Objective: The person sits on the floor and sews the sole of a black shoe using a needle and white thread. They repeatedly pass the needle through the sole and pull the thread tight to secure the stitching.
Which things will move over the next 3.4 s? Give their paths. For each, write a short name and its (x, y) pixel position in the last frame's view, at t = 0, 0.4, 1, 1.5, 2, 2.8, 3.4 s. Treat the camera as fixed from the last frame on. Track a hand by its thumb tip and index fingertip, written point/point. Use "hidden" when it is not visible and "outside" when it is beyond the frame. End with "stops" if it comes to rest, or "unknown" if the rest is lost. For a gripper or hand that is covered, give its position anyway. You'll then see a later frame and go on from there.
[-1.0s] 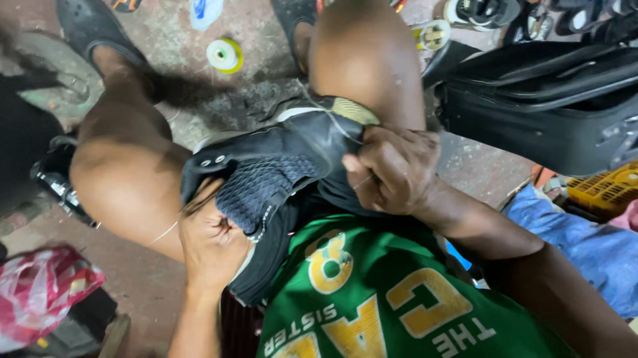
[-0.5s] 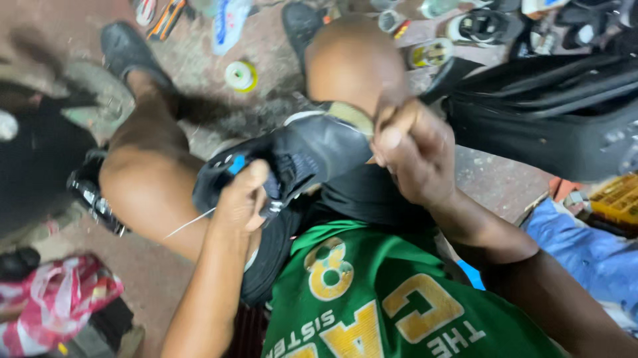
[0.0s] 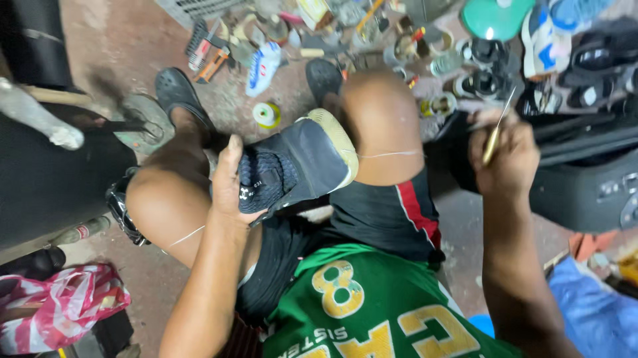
black shoe with cream sole: (294, 166) (251, 173) (234, 182) (212, 188) (254, 161) (300, 142) (296, 145)
stitching needle with yellowish handle: (495, 135) (446, 133) (356, 129) (373, 171) (377, 157) (383, 132) (363, 134)
white thread: (189, 235) (179, 245) (164, 264) (150, 267) (181, 236) (208, 205) (206, 208)
left hand: (234, 138)/(272, 152) (176, 157)/(244, 131) (167, 181)/(227, 149) (134, 180)/(202, 146) (186, 158)/(248, 129) (251, 141)/(283, 122) (254, 144)/(285, 122)
right hand: (511, 115)/(482, 120) (419, 158)/(409, 160) (359, 137)/(349, 138) (388, 144)/(358, 154) (316, 97)/(294, 116) (376, 132)/(356, 112) (373, 139)/(354, 121)

